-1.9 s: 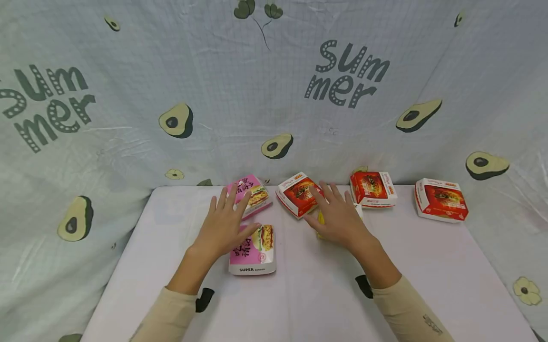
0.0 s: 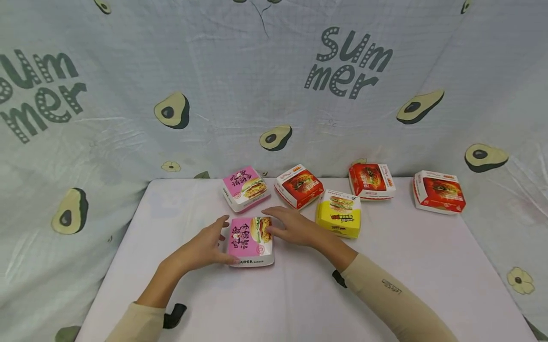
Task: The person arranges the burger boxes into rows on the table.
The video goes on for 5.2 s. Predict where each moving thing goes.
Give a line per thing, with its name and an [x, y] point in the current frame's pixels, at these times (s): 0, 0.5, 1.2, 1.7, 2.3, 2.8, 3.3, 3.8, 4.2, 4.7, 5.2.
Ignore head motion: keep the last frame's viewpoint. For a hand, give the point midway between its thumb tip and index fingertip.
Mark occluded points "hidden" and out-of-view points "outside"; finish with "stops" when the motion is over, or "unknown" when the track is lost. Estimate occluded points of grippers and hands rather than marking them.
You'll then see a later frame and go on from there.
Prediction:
pink burger box: [251, 240] [252, 241] [256, 239] [260, 238] [260, 239] [262, 240] [261, 245] [260, 251] stops
left hand: [232, 237] [235, 239] [237, 236] [238, 231] [242, 226] [241, 224] [245, 229] [246, 234] [246, 234] [236, 211] [226, 187]
right hand: [260, 222] [258, 225] [267, 229] [275, 234] [277, 240] [270, 222] [269, 230] [269, 237] [268, 238] [268, 212] [260, 189]

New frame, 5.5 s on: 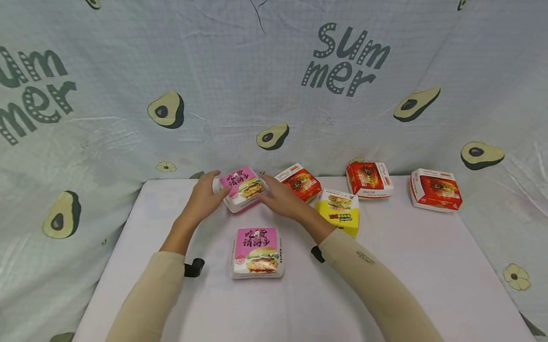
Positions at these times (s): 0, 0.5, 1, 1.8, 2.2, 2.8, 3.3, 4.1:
pink burger box: [242, 189] [242, 189] [242, 190] [246, 193] [248, 195] [254, 199] [258, 202] [258, 202]
left hand: [220, 180] [223, 184] [223, 185] [225, 188] [228, 189] [235, 192] [239, 193] [240, 193]
right hand: [255, 185] [253, 190] [254, 191] [257, 190] [259, 193] [267, 203] [270, 208] [273, 208]

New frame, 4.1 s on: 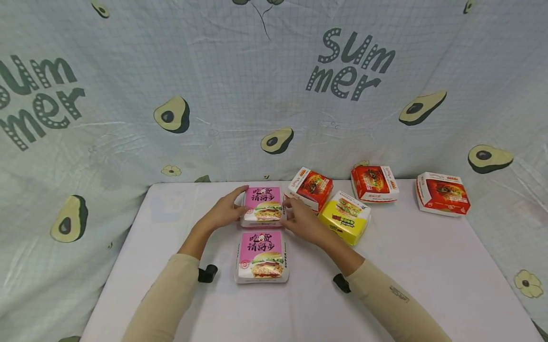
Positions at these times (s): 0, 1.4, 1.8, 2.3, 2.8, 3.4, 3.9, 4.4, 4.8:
yellow burger box: [345, 218] [345, 218] [345, 218] [345, 218] [344, 219] [344, 222] [342, 228] [337, 233] [331, 236]
left hand: [244, 196] [276, 196] [302, 203] [321, 208] [324, 215] [323, 216] [318, 220] stops
right hand: [277, 212] [335, 196] [343, 194] [339, 195] [335, 197] [335, 200] [336, 209] [338, 216] [338, 223]

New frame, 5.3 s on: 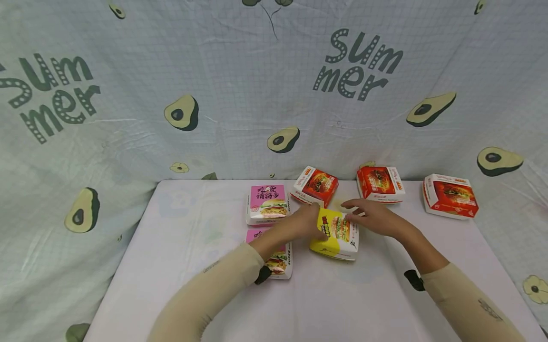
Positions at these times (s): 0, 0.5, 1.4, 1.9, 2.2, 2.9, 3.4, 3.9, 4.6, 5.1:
yellow burger box: [335, 234] [334, 235] [329, 241] [325, 246] [324, 251] [321, 254] stops
left hand: [321, 226] [320, 228] [311, 225] [310, 228] [310, 231] [307, 233] [306, 228] [299, 199] [304, 178] [304, 184]
right hand: [340, 213] [335, 217] [336, 228] [332, 231] [333, 234] [328, 237] [330, 234] [336, 209] [332, 180] [325, 182]

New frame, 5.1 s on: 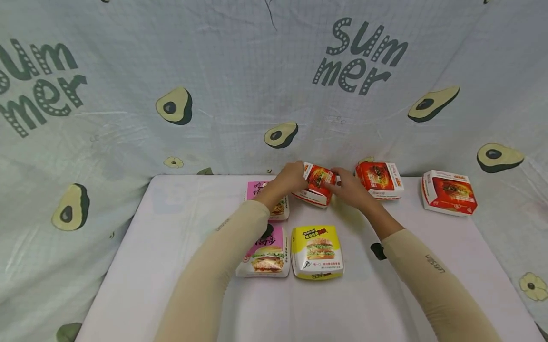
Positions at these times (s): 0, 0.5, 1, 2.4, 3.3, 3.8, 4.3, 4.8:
right hand: [323, 178] [324, 179] [324, 180] [328, 178] [324, 191] [326, 182] stops

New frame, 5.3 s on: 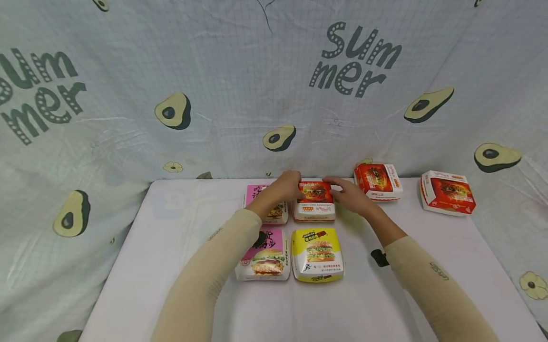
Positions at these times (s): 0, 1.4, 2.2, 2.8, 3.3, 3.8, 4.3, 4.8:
left hand: [300, 192] [299, 192] [304, 187] [309, 190] [321, 200] [338, 201] [344, 199] [349, 198]
right hand: [322, 186] [321, 188] [336, 176] [365, 168] [380, 170] [381, 170] [380, 171] [373, 178]

